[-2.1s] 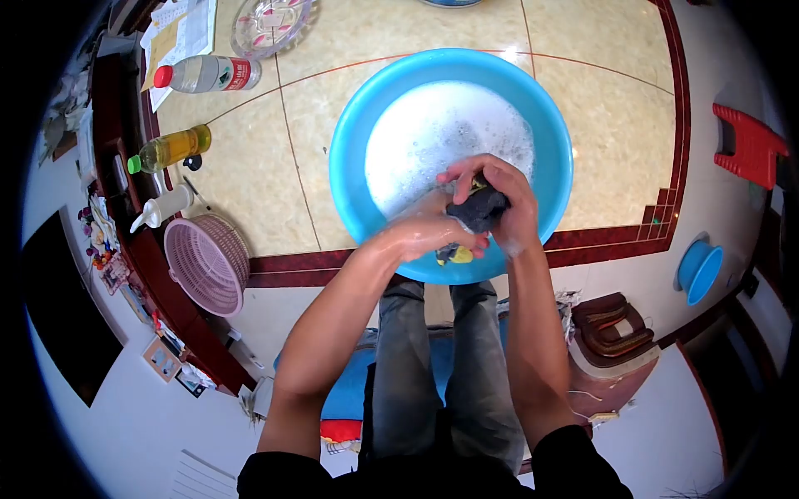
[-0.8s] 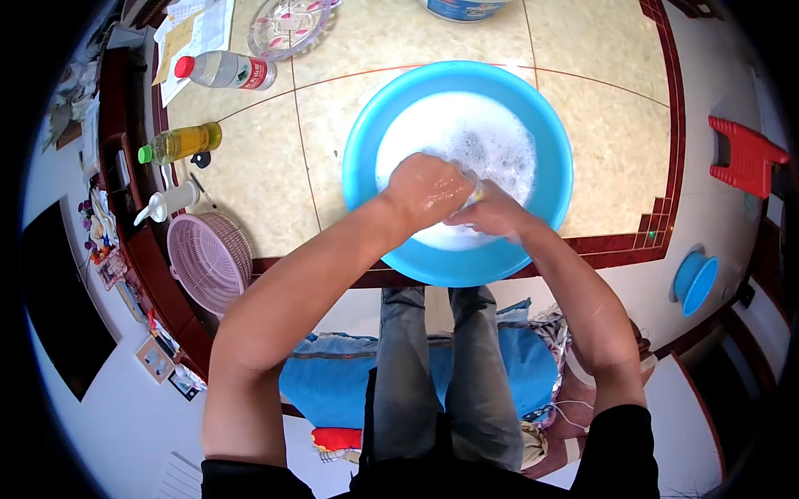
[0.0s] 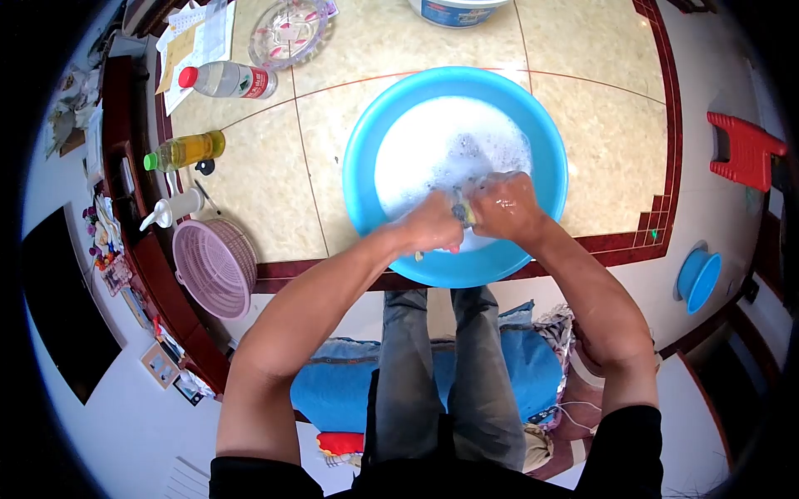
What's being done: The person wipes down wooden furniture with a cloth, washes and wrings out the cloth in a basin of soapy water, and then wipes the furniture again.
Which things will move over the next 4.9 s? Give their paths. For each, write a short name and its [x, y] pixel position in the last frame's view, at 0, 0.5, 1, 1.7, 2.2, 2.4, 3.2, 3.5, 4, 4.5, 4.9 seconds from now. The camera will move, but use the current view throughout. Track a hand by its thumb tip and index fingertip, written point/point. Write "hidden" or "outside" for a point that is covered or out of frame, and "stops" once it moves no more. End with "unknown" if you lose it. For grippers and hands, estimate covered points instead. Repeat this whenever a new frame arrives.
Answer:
yellow and gray cloth: [463, 211] [464, 211] [471, 207] [489, 211] [503, 218] [519, 222] [496, 232] [364, 309] [306, 379] [280, 397] [272, 384]
left hand: [454, 241]/[457, 234] [470, 246]/[471, 232] [478, 247]/[481, 223] [489, 210]/[492, 208] [501, 220]/[491, 197] [485, 234]/[479, 211] [464, 247]/[456, 218] [368, 323]/[350, 287] [305, 384]/[298, 369] [279, 399]/[275, 392] [270, 384]/[269, 377]
right hand: [479, 217]/[475, 198] [476, 200]/[481, 191] [476, 202]/[484, 195] [501, 213]/[509, 204] [515, 223]/[523, 210] [529, 235]/[538, 222] [485, 260]/[494, 241] [374, 332]/[381, 303] [310, 381]/[307, 373] [283, 402]/[276, 389] [275, 389]/[272, 382]

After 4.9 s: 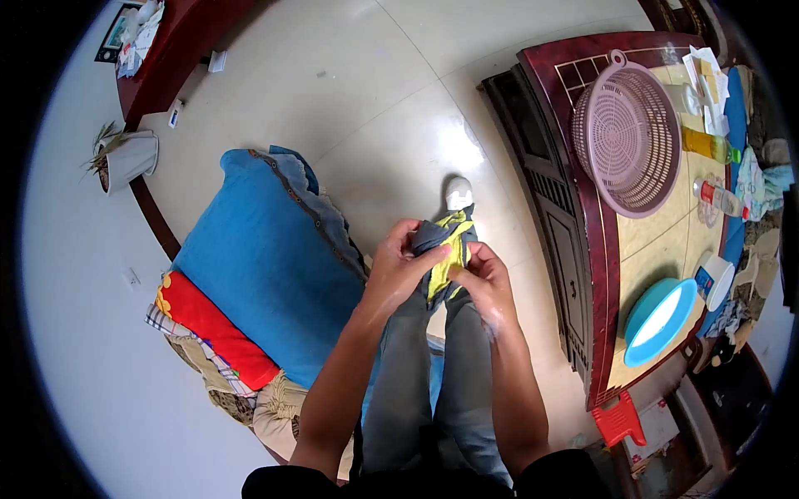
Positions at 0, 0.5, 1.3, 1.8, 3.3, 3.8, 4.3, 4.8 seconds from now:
yellow and gray cloth: [446, 252] [450, 175] [404, 157] [362, 144] [368, 152] [366, 159] [352, 173] [351, 179]
left hand: [447, 249]/[435, 230] [441, 177]/[426, 170] [397, 205]/[386, 198] [354, 151]/[353, 142] [321, 164]/[321, 160] [313, 172]/[319, 167] [333, 168]/[334, 164] [342, 172]/[341, 164]
right hand: [449, 266]/[452, 250] [481, 165]/[480, 166] [412, 111]/[408, 112] [357, 126]/[363, 125] [423, 97]/[426, 91] [403, 121]/[390, 110] [383, 173]/[365, 177] [361, 177]/[355, 171]

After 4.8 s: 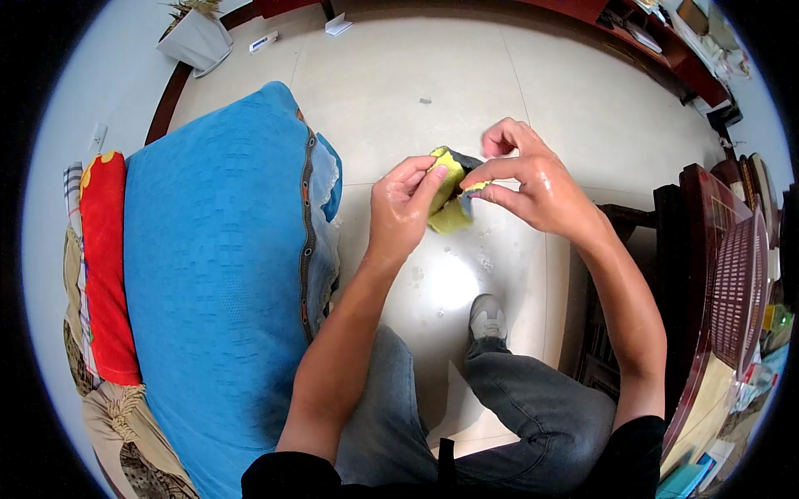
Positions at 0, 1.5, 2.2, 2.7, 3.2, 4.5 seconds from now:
yellow and gray cloth: [452, 188] [437, 194] [440, 205] [442, 163] [495, 160] [476, 224]
left hand: [441, 169]/[444, 161] [396, 165]/[390, 150] [395, 163]/[391, 148] [389, 156]/[379, 146] [464, 118]/[455, 112] [455, 211]/[453, 204]
right hand: [481, 189]/[476, 175] [484, 205]/[484, 183] [494, 214]/[493, 204] [503, 172]/[512, 163] [548, 131]/[553, 123] [503, 225]/[504, 223]

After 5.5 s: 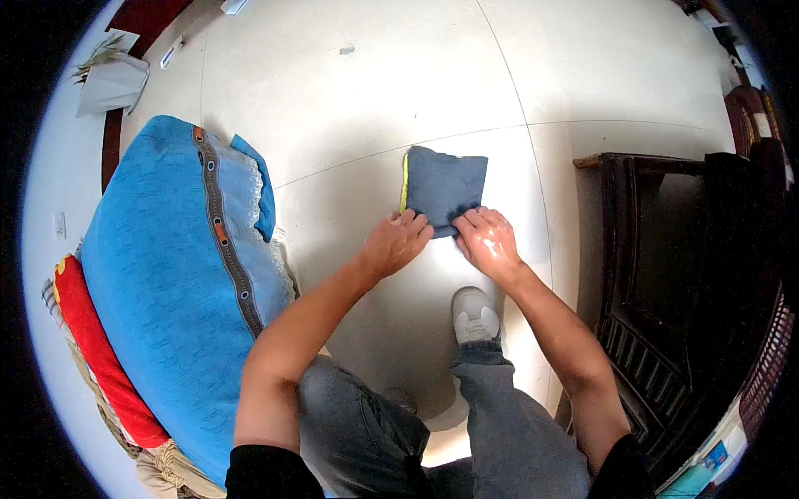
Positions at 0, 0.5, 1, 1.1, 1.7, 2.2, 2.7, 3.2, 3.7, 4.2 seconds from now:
yellow and gray cloth: [444, 188] [440, 234] [434, 222] [432, 220] [516, 211] [455, 238] [435, 336] [413, 283] [466, 263] [597, 174]
left hand: [419, 241]/[420, 235] [411, 228]/[415, 218] [410, 207]/[408, 193] [411, 206]/[406, 190] [468, 241]/[468, 230] [479, 318]/[471, 281] [446, 255]/[459, 222] [467, 287]/[474, 269] [466, 249]/[474, 224] [432, 126]/[521, 130]
right hand: [461, 238]/[462, 228] [466, 233]/[459, 221] [446, 243]/[434, 217] [446, 241]/[429, 210] [513, 213]/[512, 205] [474, 262]/[461, 259] [466, 328]/[445, 310] [434, 282]/[433, 270] [494, 272]/[474, 257] [590, 191]/[587, 175]

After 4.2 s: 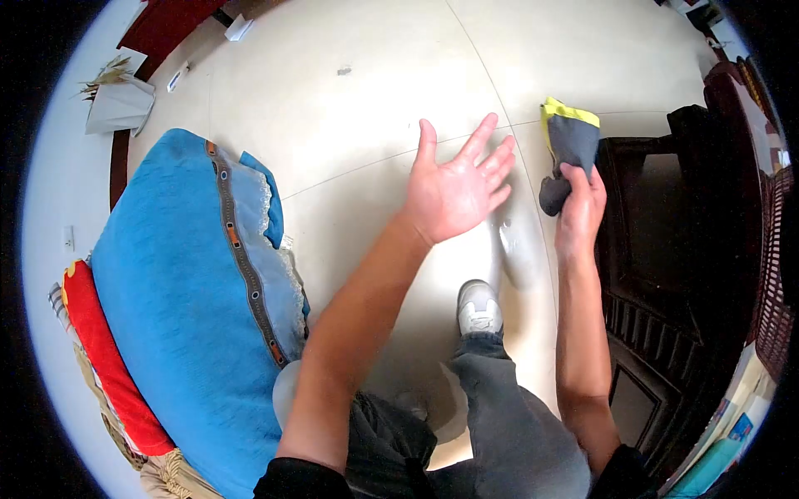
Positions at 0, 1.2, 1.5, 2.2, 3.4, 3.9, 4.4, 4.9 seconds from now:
yellow and gray cloth: [569, 150] [502, 180] [573, 223] [445, 158] [498, 196] [544, 314] [586, 126] [609, 270]
left hand: [419, 120]/[496, 119] [509, 174]/[513, 173] [543, 242]/[576, 199] [456, 176]/[455, 179] [481, 213]/[485, 195] [523, 316]/[527, 295] [592, 148]/[587, 140] [593, 290]/[599, 271]
right hand: [565, 165]/[561, 152] [546, 173]/[540, 164] [569, 168]/[539, 151] [578, 177]/[520, 141] [451, 255]/[448, 243] [484, 263]/[478, 229] [556, 278]/[556, 269] [563, 305]/[565, 306]

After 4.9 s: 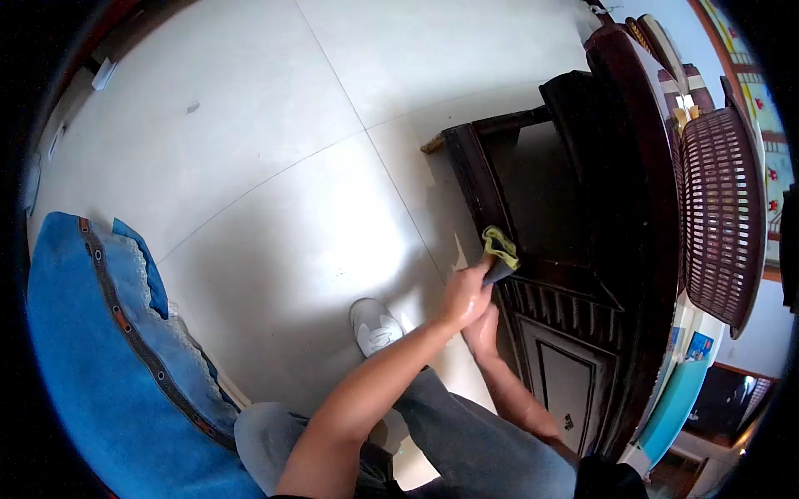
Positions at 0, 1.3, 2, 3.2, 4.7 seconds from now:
yellow and gray cloth: [498, 256] [605, 35] [532, 294] [515, 388] [490, 267]
left hand: [486, 280]/[488, 260] [610, 100]/[608, 44] [507, 302]/[526, 287] [527, 418]/[535, 373] [494, 286]/[487, 279]
right hand: [459, 302]/[462, 301] [562, 348]/[553, 342] [623, 399]/[620, 393] [561, 357]/[502, 364] [523, 381]/[524, 353]

